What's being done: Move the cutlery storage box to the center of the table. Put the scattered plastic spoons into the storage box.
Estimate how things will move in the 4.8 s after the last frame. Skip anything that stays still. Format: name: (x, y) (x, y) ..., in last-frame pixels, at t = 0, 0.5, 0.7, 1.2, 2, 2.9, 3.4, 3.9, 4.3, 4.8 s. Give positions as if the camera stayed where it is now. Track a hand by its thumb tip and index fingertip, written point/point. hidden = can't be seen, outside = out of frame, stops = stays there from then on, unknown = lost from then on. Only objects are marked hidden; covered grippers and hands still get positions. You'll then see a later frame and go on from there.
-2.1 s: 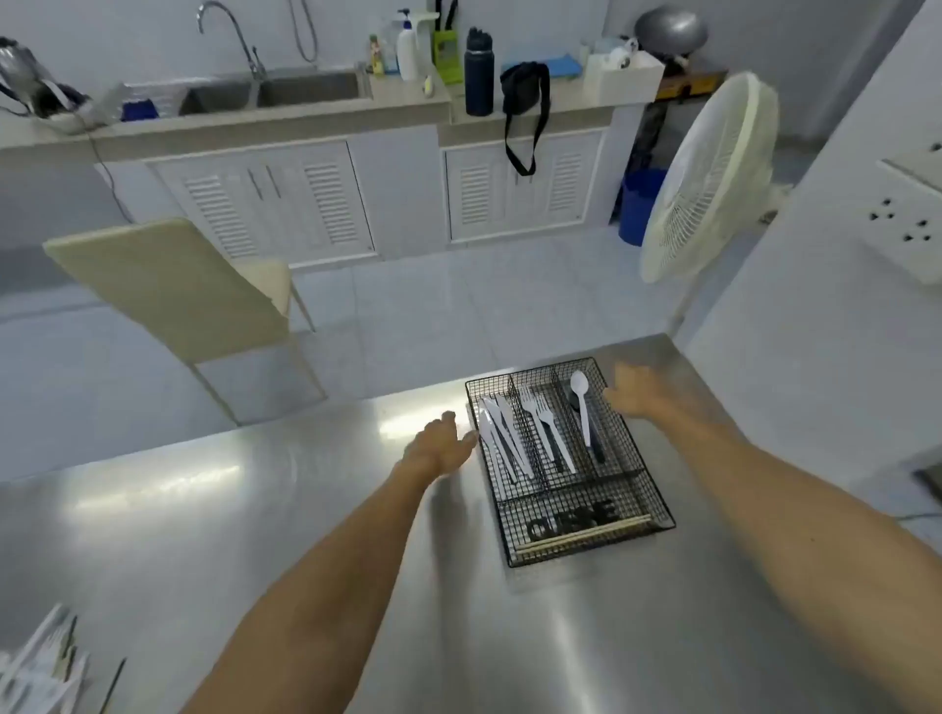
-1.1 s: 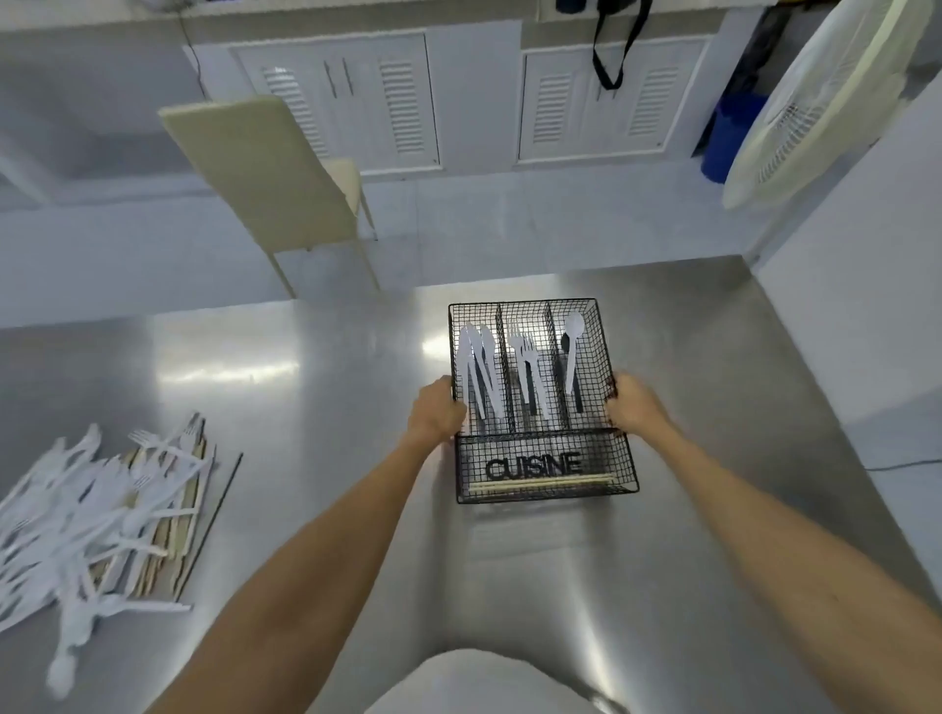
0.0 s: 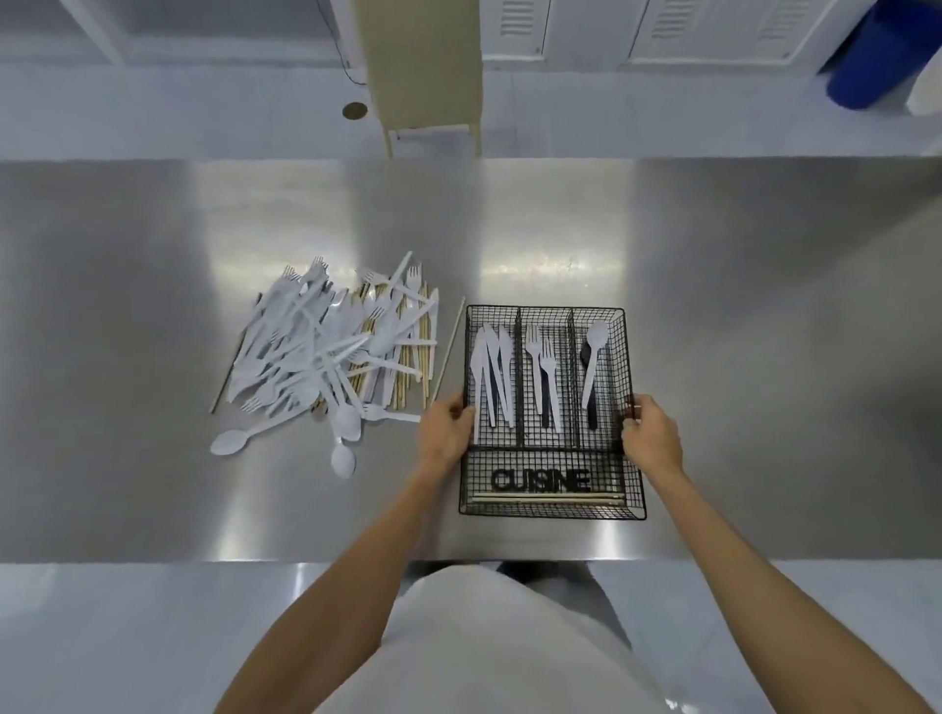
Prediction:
bunch of white plastic spoons: (341, 411) (341, 411) (341, 411) (341, 411) (304, 384) (326, 404) (321, 411) (254, 444) (260, 455) (269, 490)
bunch of white plastic spoons: hidden hidden hidden hidden (340, 414) (348, 403) (344, 398) (358, 422) (350, 455) (320, 429)
left hand: (474, 406)/(480, 392) (448, 395)/(439, 381) (392, 378)/(393, 373) (279, 360)/(308, 355) (276, 385)/(283, 371) (306, 393)/(325, 385) (293, 398)/(301, 392) (211, 439)/(223, 426) (235, 447)/(242, 440) (239, 493)/(249, 484)
right hand: (633, 421)/(628, 403) (611, 406)/(636, 387) (545, 369)/(556, 350) (406, 328)/(401, 320) (404, 337)/(401, 332) (358, 396)/(327, 390) (357, 392)/(338, 386) (374, 406)/(357, 405) (358, 439)/(367, 439) (329, 412)/(335, 415)

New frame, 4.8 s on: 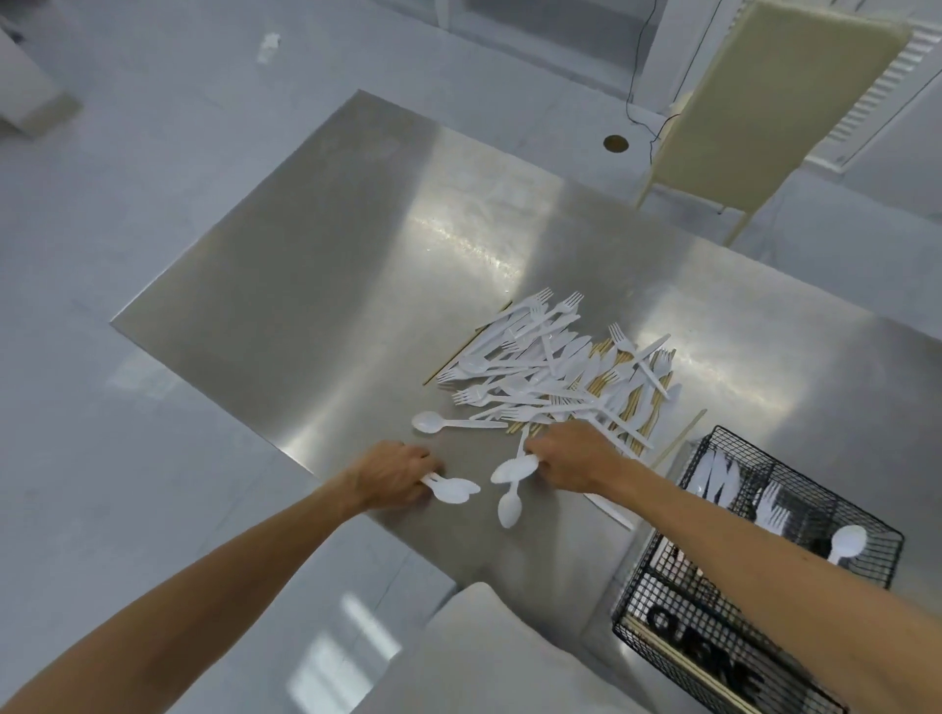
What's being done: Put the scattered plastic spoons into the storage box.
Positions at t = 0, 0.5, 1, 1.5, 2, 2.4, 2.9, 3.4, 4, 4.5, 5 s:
bunch of white plastic spoons: (445, 486) (439, 537) (458, 539) (520, 486) (530, 494) (532, 506) (689, 534) (809, 549) (836, 579) (826, 581) (832, 569)
bunch of white plastic spoons: (524, 465) (433, 435) (440, 434) (577, 422) (682, 477) (706, 505) (809, 570) (869, 615) (837, 590) (827, 588) (841, 577)
left hand: (427, 477)/(434, 471) (420, 534)/(414, 538) (448, 539)/(440, 545) (506, 486)/(523, 475) (514, 477)/(531, 476) (525, 504)/(542, 496) (686, 542)/(677, 532) (839, 593)/(822, 581) (844, 601)/(863, 603) (836, 582)/(843, 590) (665, 481)/(670, 491)
right hand: (540, 455)/(541, 459) (462, 426)/(458, 425) (463, 437)/(463, 435) (591, 437)/(593, 441) (693, 496)/(692, 498) (714, 526)/(712, 531) (820, 598)/(824, 607) (874, 637)/(878, 649) (868, 624)/(862, 628) (875, 612)/(865, 594) (729, 505)/(725, 496)

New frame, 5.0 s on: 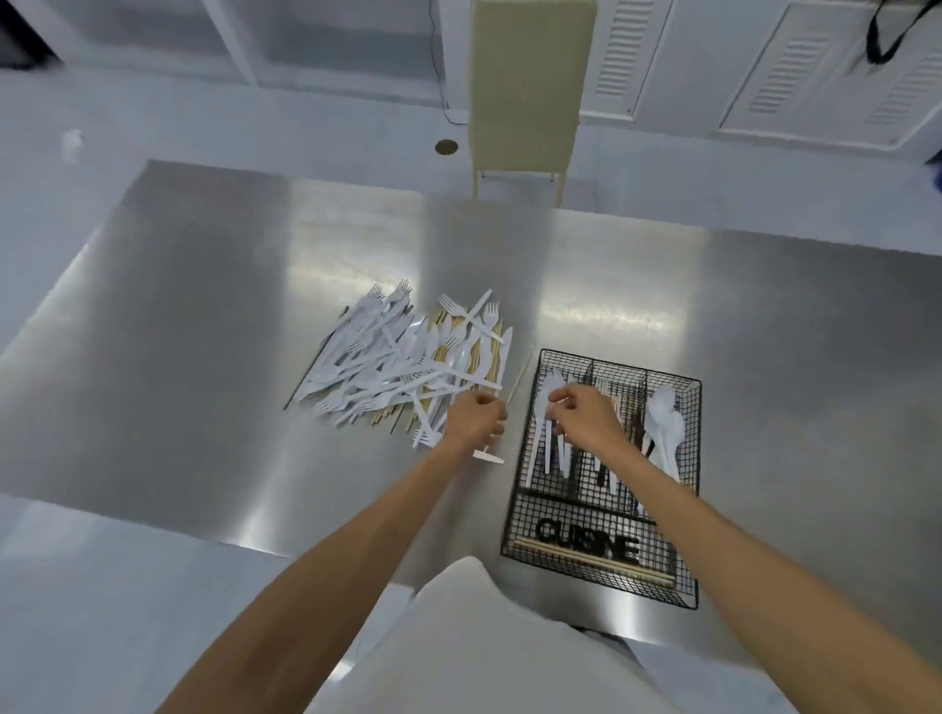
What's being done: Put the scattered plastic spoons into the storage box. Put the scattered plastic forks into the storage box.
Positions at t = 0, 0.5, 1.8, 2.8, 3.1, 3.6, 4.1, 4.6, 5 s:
white plastic spoon: hidden hidden (351, 392) (628, 435) (657, 414) (666, 422) (660, 421) hidden hidden
white plastic spoon: hidden hidden (398, 392) (668, 434) (667, 425) (669, 431) stops
left hand: (497, 408)/(505, 415) (353, 397)/(358, 406) (350, 361)/(365, 360) (616, 428)/(584, 434) (643, 427)/(629, 443) (665, 439)/(652, 443) (637, 440)/(633, 453) (409, 403)/(410, 411) (338, 392)/(343, 395)
right hand: (552, 408)/(549, 402) (422, 376)/(421, 375) (429, 384)/(410, 375) (689, 453)/(679, 465) (686, 434)/(684, 443) (684, 439)/(675, 446) (673, 436)/(664, 442) (475, 410)/(472, 417) (408, 396)/(409, 394)

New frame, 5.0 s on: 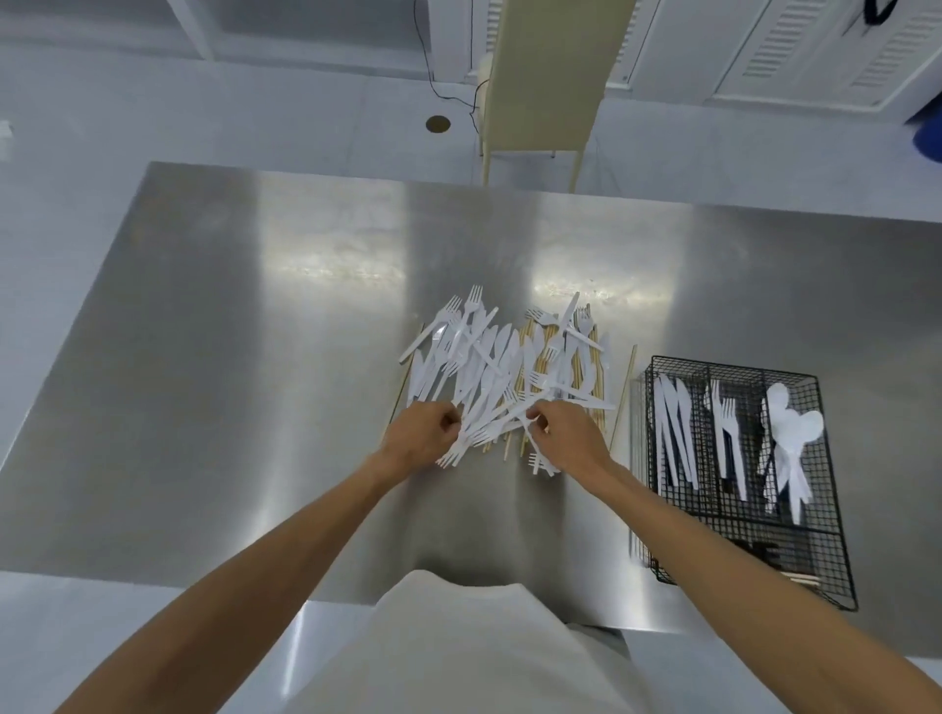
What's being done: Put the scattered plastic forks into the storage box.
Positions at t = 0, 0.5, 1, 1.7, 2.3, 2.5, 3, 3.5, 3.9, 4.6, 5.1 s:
bunch of white plastic forks: (467, 443) (454, 443) (451, 443) (431, 438) (430, 449) (436, 454) (432, 413) (439, 369) (426, 366) (456, 396) (666, 418)
bunch of white plastic forks: hidden (489, 432) (497, 430) (465, 447) (468, 451) (492, 447) (528, 425) (519, 416) (516, 419) (540, 426) (720, 427)
left hand: (456, 423)/(458, 425) (454, 419)/(474, 416) (445, 416)/(458, 420) (420, 422)/(437, 417) (422, 424)/(441, 425) (417, 432)/(440, 429) (417, 418)/(412, 413) (441, 374)/(426, 375) (421, 378)/(409, 377) (453, 418)/(443, 413) (682, 445)/(678, 451)
right hand: (534, 421)/(530, 418) (516, 419)/(504, 412) (526, 428)/(511, 418) (481, 450)/(469, 433) (490, 442)/(485, 436) (513, 444)/(506, 434) (538, 437)/(544, 435) (519, 424)/(526, 420) (518, 427)/(525, 419) (556, 443)/(555, 434) (723, 441)/(724, 439)

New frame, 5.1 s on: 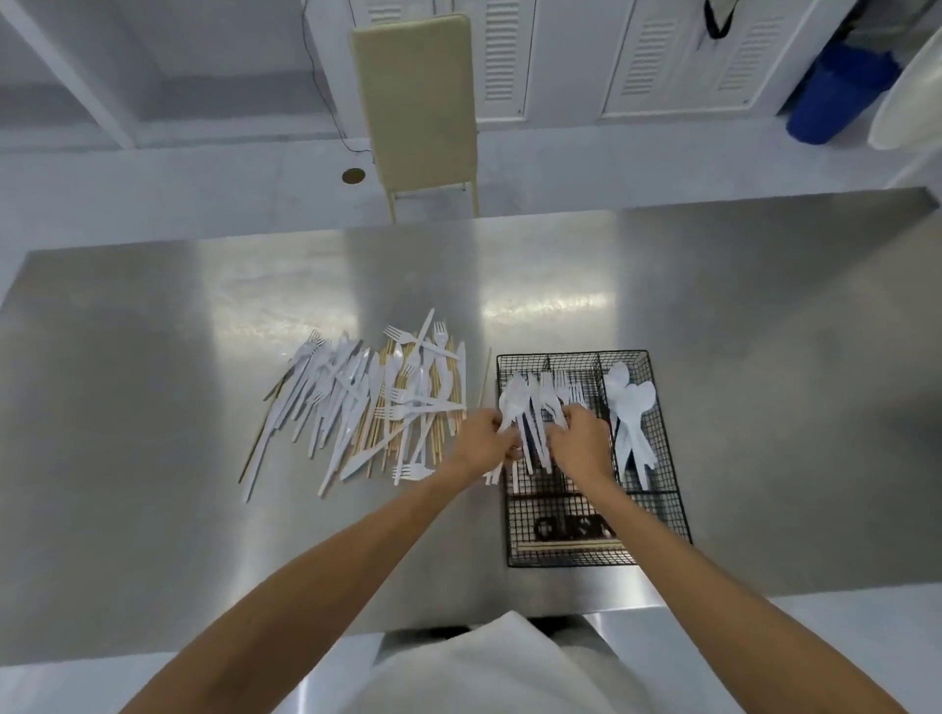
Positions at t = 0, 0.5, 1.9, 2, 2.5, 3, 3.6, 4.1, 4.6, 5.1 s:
bunch of white plastic forks: (511, 411) (566, 404) (573, 416) stops
bunch of white plastic forks: (555, 411) (590, 413) stops
bunch of white plastic forks: (302, 355) (302, 355) (304, 368) (308, 363) (313, 357) (315, 357) (320, 359) (311, 357) (331, 368) (333, 376)
bunch of white plastic forks: (419, 473) (419, 473) (437, 476) (437, 478) (437, 492) (435, 440) (417, 418) (423, 416) stops
left hand: (513, 432)/(510, 438) (578, 425)/(575, 422) (299, 399)/(302, 400) (294, 385)/(292, 384) (310, 382)/(303, 391) (300, 378)/(293, 381) (297, 361)/(288, 365) (294, 357)/(286, 368) (322, 363)/(317, 374) (334, 365)/(338, 385)
right hand: (553, 423)/(557, 421) (590, 422)/(600, 413) (432, 478)/(433, 468) (429, 479)/(432, 469) (430, 479)/(432, 474) (420, 437)/(423, 441) (423, 415)/(414, 406) (423, 413)/(423, 408) (422, 399)/(427, 399) (413, 403)/(425, 398)

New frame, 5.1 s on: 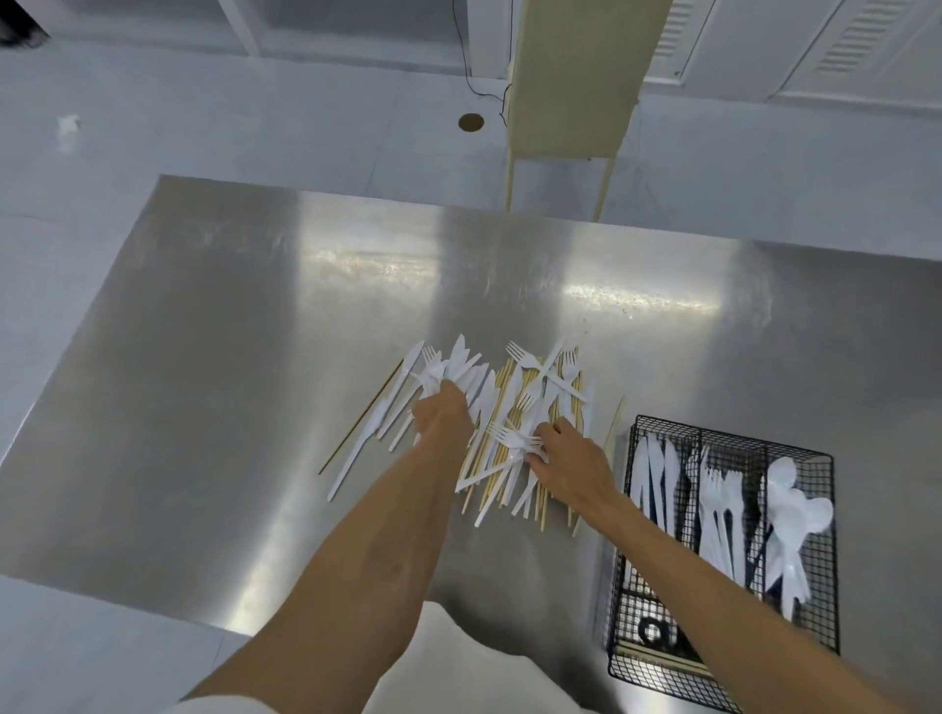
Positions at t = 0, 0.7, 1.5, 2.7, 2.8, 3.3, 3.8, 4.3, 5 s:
bunch of white plastic forks: (433, 375) (431, 381) (421, 372) (511, 346) (526, 352) (526, 350) (520, 344) (586, 376) (730, 503)
bunch of white plastic forks: (523, 442) (522, 449) (540, 403) (624, 356) (625, 364) (575, 357) (591, 354) (658, 396) (759, 508)
left hand: (447, 381)/(443, 397) (454, 406)/(439, 402) (420, 382)/(414, 379) (514, 362)/(511, 371) (532, 367)/(529, 376) (549, 360)/(525, 369) (548, 356)/(527, 363) (605, 411)/(594, 397) (734, 521)/(733, 539)
right hand: (528, 449)/(541, 444) (533, 456)/(541, 452) (555, 409)/(553, 403) (618, 369)/(615, 376) (611, 381)/(612, 388) (563, 372)/(572, 381) (582, 360)/(587, 362) (641, 409)/(636, 404) (747, 530)/(747, 521)

